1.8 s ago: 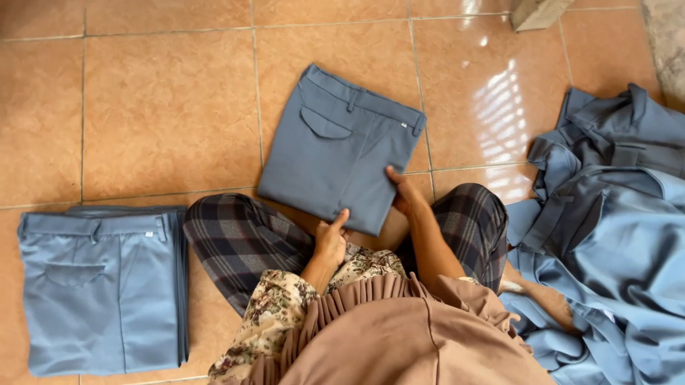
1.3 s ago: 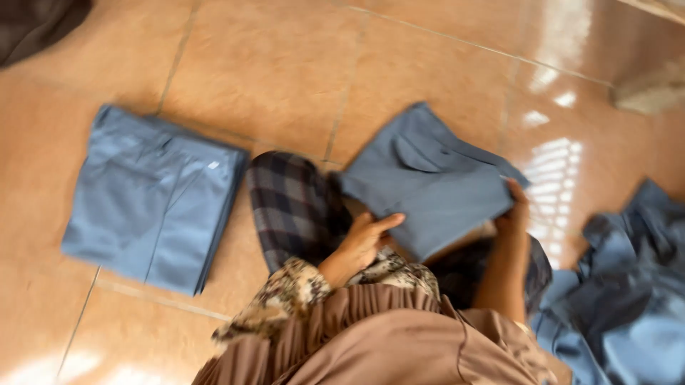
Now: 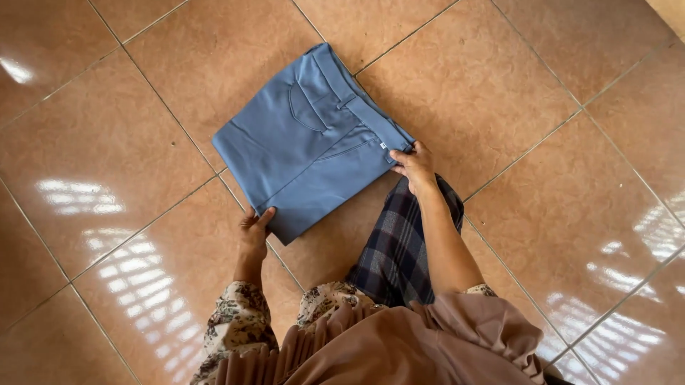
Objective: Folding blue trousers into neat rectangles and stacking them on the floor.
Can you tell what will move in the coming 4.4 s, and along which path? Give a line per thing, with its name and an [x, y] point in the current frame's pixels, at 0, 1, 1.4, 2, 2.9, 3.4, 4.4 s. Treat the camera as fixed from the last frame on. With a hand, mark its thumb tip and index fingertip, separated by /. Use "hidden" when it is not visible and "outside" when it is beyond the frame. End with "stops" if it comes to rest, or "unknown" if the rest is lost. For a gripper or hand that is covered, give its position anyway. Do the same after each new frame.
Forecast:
left hand: [272, 210]/[262, 200] [416, 159]/[407, 130] [530, 227]/[539, 199] outside outside outside outside
right hand: [389, 150]/[405, 140] [443, 174]/[467, 149] [532, 249]/[567, 241] outside outside outside outside

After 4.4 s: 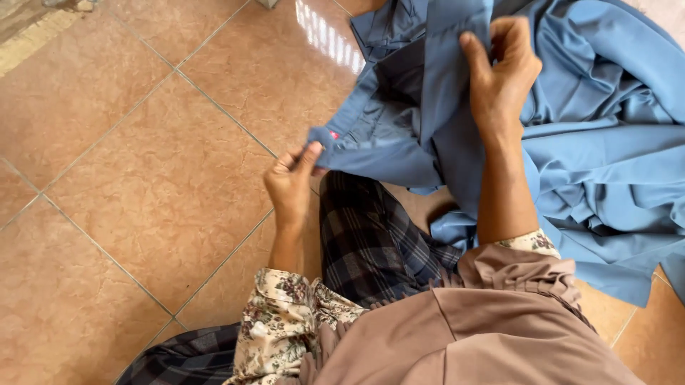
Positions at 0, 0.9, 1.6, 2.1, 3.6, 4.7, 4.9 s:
blue trousers: [460, 139] [413, 176] [433, 193] [406, 181] [236, 234] [230, 200] [228, 219]
left hand: [316, 148]/[315, 148] [258, 188]/[255, 192] [215, 171]/[221, 179] [185, 197]/[169, 204] [264, 288]/[251, 281] [156, 285]/[143, 280] [229, 283]/[222, 274]
right hand: [467, 38]/[488, 42] [335, 69]/[350, 62] [252, 183]/[246, 179] [300, 215]/[279, 206] [319, 225]/[276, 204] [394, 123]/[367, 106] [405, 163]/[381, 152]

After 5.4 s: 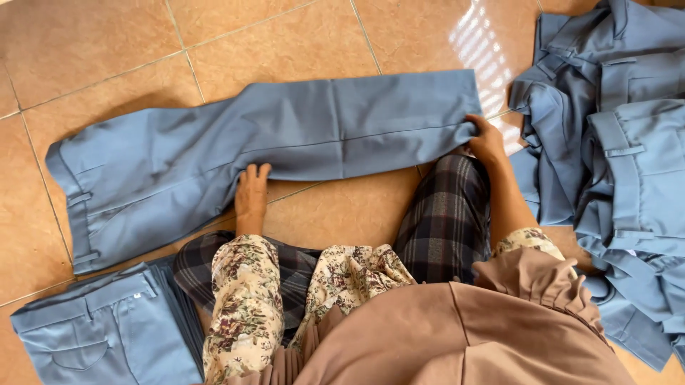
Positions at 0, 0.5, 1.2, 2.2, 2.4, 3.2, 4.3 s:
blue trousers: [273, 139] [214, 131] [226, 142] [214, 144] [214, 139] [226, 163] [228, 164]
left hand: [258, 182]/[268, 169] [168, 189]/[169, 162] [221, 212]/[207, 184] [193, 170]/[197, 162] [172, 168]/[175, 158] [220, 219]/[220, 218] [302, 147]/[298, 126]
right hand: [461, 148]/[462, 118] [403, 105]/[407, 66] [433, 122]/[439, 99] [398, 79]/[405, 75] [423, 76]/[436, 67] [430, 137]/[435, 135] [394, 118]/[401, 98]

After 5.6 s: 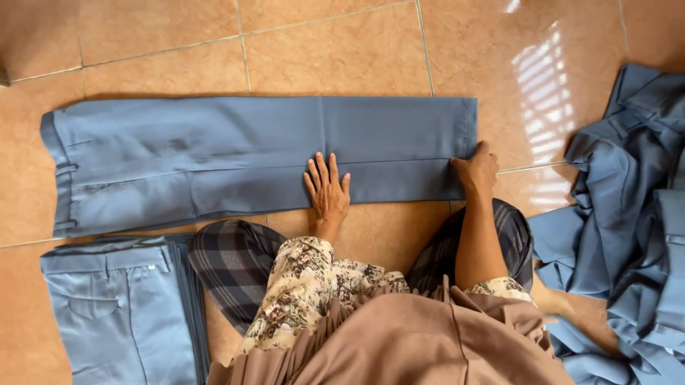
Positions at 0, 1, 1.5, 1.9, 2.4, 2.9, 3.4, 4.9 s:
blue trousers: [262, 158] [348, 172] [326, 173] [298, 175] [298, 174] [298, 174] [301, 174] [353, 166]
left hand: [349, 175]/[332, 155] [424, 194]/[414, 172] [331, 202]/[337, 200] [287, 199]/[290, 205] [345, 187]/[336, 169] [315, 181]/[299, 163] [335, 199]/[321, 178] [302, 184]/[294, 180]
right hand: [451, 161]/[477, 148] [533, 147]/[522, 125] [369, 175]/[380, 132] [404, 167]/[408, 153] [404, 166]/[413, 142] [419, 161]/[435, 143] [434, 164]/[448, 145] [394, 178]/[398, 165]

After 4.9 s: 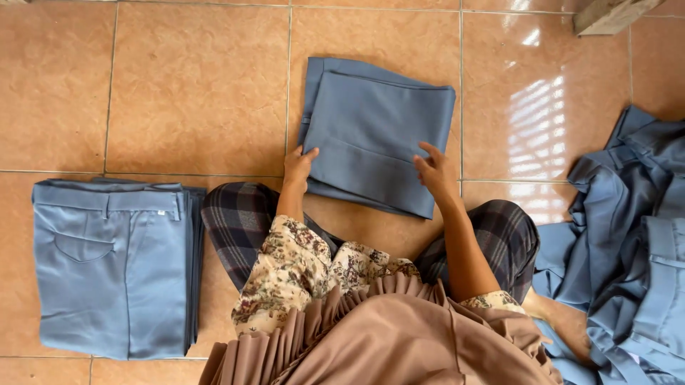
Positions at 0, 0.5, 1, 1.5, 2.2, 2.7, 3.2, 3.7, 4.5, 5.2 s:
blue trousers: [375, 139] [380, 136] [383, 134] [383, 134] [379, 141] [382, 138] [378, 134] [378, 134] [381, 146] [360, 158]
left hand: [319, 148]/[309, 144] [315, 169]/[300, 151] [358, 161]/[346, 141] [356, 160]/[347, 138] [356, 158]/[348, 137] [356, 159]/[348, 138] [357, 157]/[348, 136] [354, 161]/[346, 141] [336, 182]/[309, 165] [326, 176]/[319, 169]
right hand: [416, 157]/[420, 146] [429, 184]/[442, 160] [364, 171]/[368, 150] [396, 130]/[409, 108] [439, 88]/[438, 82] [454, 91]/[448, 82] [412, 85]/[412, 70] [432, 123]/[441, 104] [413, 170]/[425, 143] [421, 212]/[403, 176]

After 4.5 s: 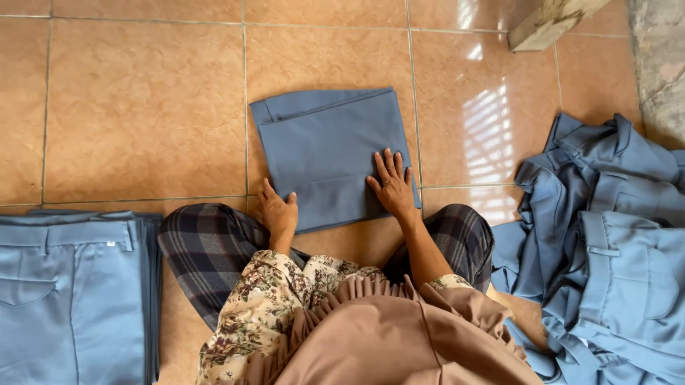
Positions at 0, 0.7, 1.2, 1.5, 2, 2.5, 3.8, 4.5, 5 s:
blue trousers: [335, 158] [315, 170] [348, 143] [349, 139] [342, 153] [342, 192] [88, 325] [75, 323] [75, 323]
left hand: [292, 196]/[264, 180] [281, 188]/[274, 182] [345, 117]/[328, 102] [277, 181]/[265, 170] [338, 203]/[323, 206] [336, 228]/[316, 217] outside [58, 355]/[6, 368] [210, 202]/[186, 183]
right hand: [366, 179]/[376, 153] [377, 219]/[358, 186] [388, 187]/[395, 177] [387, 192]/[400, 180] [361, 217]/[364, 210] [416, 170]/[414, 177] [135, 273]/[144, 245] [109, 283]/[88, 254] [238, 199]/[244, 168]

